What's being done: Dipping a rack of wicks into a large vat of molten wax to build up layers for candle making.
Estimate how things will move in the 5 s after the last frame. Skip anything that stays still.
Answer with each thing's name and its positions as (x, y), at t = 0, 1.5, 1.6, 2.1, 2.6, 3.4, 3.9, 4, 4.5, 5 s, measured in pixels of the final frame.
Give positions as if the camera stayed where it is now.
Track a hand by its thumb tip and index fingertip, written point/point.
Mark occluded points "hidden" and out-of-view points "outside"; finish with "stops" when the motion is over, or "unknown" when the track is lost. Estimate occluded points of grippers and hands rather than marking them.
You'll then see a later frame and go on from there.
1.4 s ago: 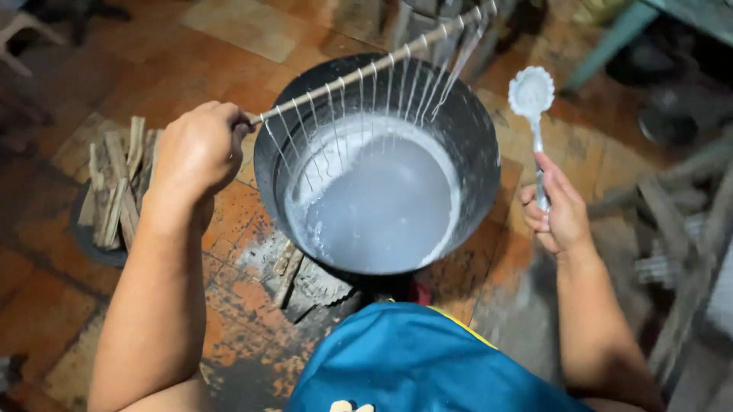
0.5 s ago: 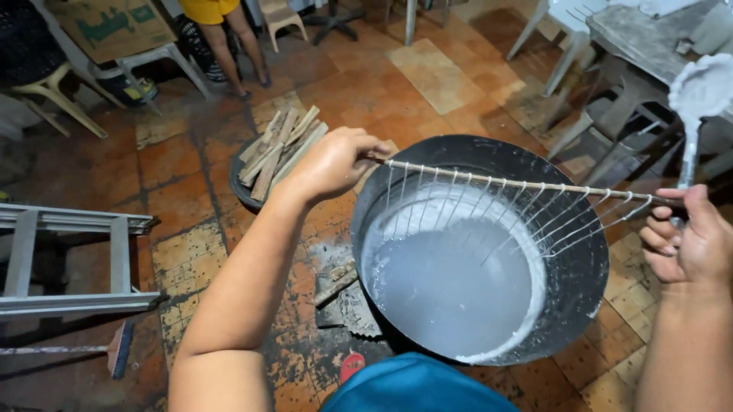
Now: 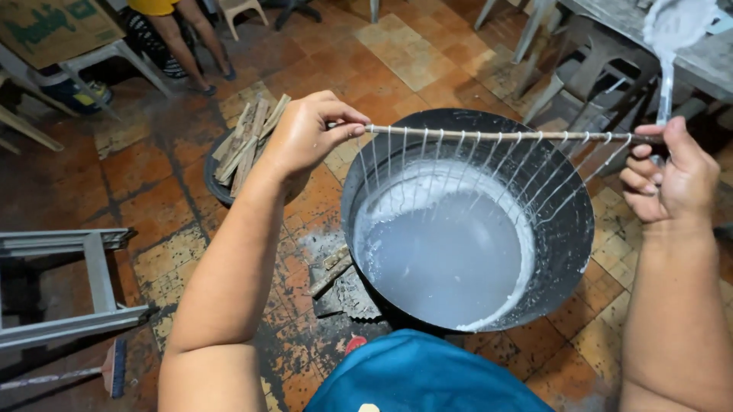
wooden stick with hanging wicks: (510, 136) (501, 138) (488, 127) (483, 154) (468, 157) (459, 169) (448, 171) (452, 171) (449, 171) (460, 170)
wax-coated metal ladle: (667, 80) (645, 179) (613, 188) (517, 260) (479, 204) (457, 249) (500, 271) (486, 287) (432, 235) (459, 299)
left hand: (364, 131)/(368, 123) (408, 146)/(406, 136) (402, 142)/(398, 133) (406, 176)/(398, 171) (393, 191)/(389, 191) (394, 198)/(394, 196) (392, 200)/(390, 197) (394, 199)/(391, 198) (399, 194)/(393, 191) (412, 188)/(403, 182)
right hand: (675, 118)/(644, 135) (652, 206)/(632, 188) (625, 231)/(610, 210) (533, 261)/(534, 264) (514, 219)/(495, 215) (489, 255)/(467, 255) (520, 262)/(510, 268) (506, 281)/(498, 284) (464, 253)/(449, 245) (481, 296)/(466, 300)

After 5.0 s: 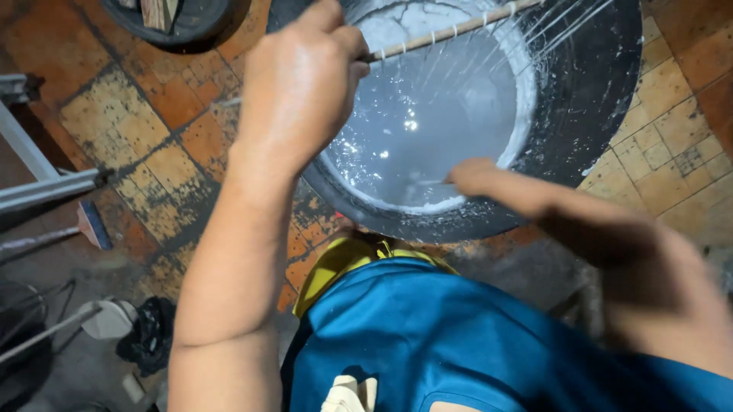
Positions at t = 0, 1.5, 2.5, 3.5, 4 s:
wooden stick with hanging wicks: (452, 31) (449, 87) (439, 81) (446, 10) (471, 69)
wax-coated metal ladle: (433, 182) (506, 192) (568, 102) (616, 107) (615, 119)
left hand: (366, 65)/(349, 54) (386, 119)/(385, 117) (384, 111)/(383, 110) (367, 58)/(363, 52) (386, 121)/(381, 114)
right hand: (458, 181)/(441, 182) (517, 258)/(529, 230) (536, 164)/(558, 149) (556, 177)/(584, 163) (556, 180)/(584, 166)

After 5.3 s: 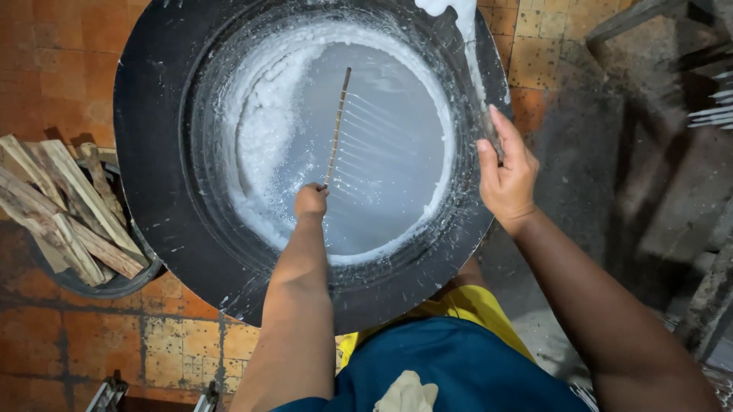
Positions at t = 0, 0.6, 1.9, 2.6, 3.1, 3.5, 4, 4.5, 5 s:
wooden stick with hanging wicks: (338, 128) (341, 126) (299, 108) (341, 124) (336, 127) (336, 123) (285, 69) (244, 61) (375, 199)
wax-coated metal ladle: (474, 66) (472, 69) (486, 62) (474, 72) (475, 73) (470, 65) (499, 19) outside outside
left hand: (327, 191)/(325, 191) (329, 191)/(327, 190) (282, 197)/(273, 193) (332, 192)/(329, 192) (327, 192)/(325, 191) (326, 189)/(322, 188) (235, 182)/(231, 178) (104, 269)/(87, 241) (140, 397)/(134, 372)
right hand: (481, 139)/(491, 110) (480, 140)/(489, 111) (491, 146)/(501, 116) (484, 147)/(493, 117) (483, 143)/(492, 113) (483, 145)/(492, 114) (506, 134)/(516, 94) outside outside

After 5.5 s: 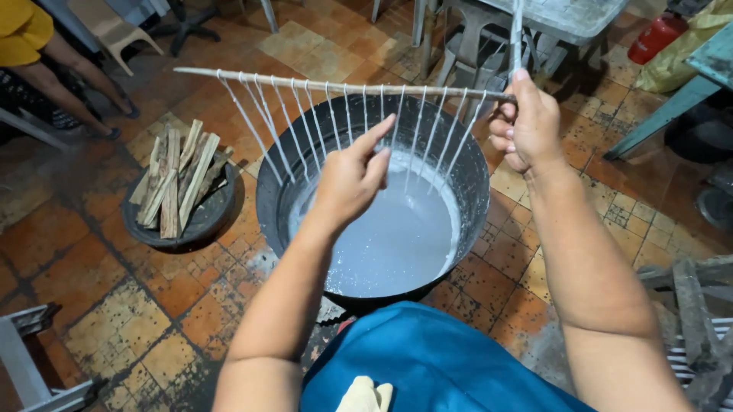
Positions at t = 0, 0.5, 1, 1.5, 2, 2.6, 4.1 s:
wooden stick with hanging wicks: (349, 89) (352, 78) (362, 76) (370, 86) (369, 93) (374, 92) (377, 223)
wax-coated metal ladle: (517, 40) (530, 28) (532, 26) (523, 29) (530, 29) (545, 40) (506, 185)
left hand: (382, 150)/(389, 114) (381, 191)/(392, 168) (362, 229)/(364, 232) (280, 126)/(274, 89) (276, 136)/(264, 103) (306, 216)/(309, 192) (353, 224)/(353, 223)
right hand: (520, 70)/(511, 104) (529, 57)/(519, 91) (526, 59)/(521, 90) (526, 65)/(522, 96) (530, 66)/(526, 98) (546, 67)/(537, 104) (477, 215)/(495, 201)

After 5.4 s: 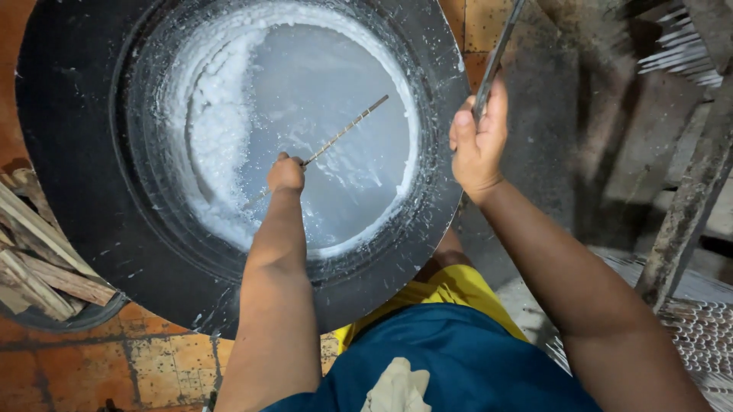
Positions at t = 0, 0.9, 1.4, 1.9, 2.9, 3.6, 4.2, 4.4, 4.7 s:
wooden stick with hanging wicks: (321, 151) (168, 67) (7, 85) (32, 167) (158, 245) (170, 157) (175, 288) (176, 288) (168, 172)
wax-coated metal ladle: (504, 40) outside outside outside outside outside outside outside outside
left hand: (302, 166)/(304, 168) (125, 104)/(102, 106) outside (28, 217)/(11, 201) (138, 349)/(38, 278) outside outside outside outside
right hand: (465, 111)/(488, 69) (462, 95)/(479, 55) (453, 96)/(470, 51) (451, 93)/(454, 50) outside/(465, 25) outside outside outside outside

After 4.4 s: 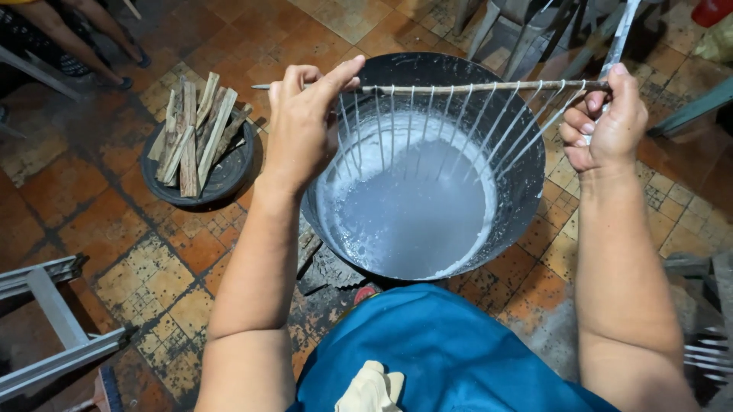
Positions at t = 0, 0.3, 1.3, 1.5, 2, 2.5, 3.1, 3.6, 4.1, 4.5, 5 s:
wooden stick with hanging wicks: (433, 89) (435, 84) (445, 52) (432, 71) (404, 103) (413, 123) (407, 131) (374, 86) (383, 98) (387, 115) (370, 117)
wax-coated metal ladle: (623, 32) (628, 34) (674, 35) (653, 46) (609, 74) (594, 88) (572, 97) (545, 140) (475, 217) (463, 177) (477, 174)
left hand: (343, 103)/(355, 56) (332, 129)/(342, 110) (364, 220)/(367, 214) (432, 173)/(414, 181) (551, 122)/(538, 114) (385, 58)/(375, 57) (380, 130)/(373, 126) (348, 91)/(339, 88) (367, 108)/(357, 97) (368, 131)/(360, 121) (355, 127)/(350, 120)
right hand: (616, 68)/(599, 102) (624, 66)/(603, 104) (668, 56)/(635, 97) (639, 73)/(607, 111) (585, 107)/(552, 143) (582, 117)/(565, 144) (569, 120)/(555, 149) (555, 171)/(550, 156) (494, 207)/(488, 211) (480, 173)/(467, 173) (488, 179)/(484, 170)

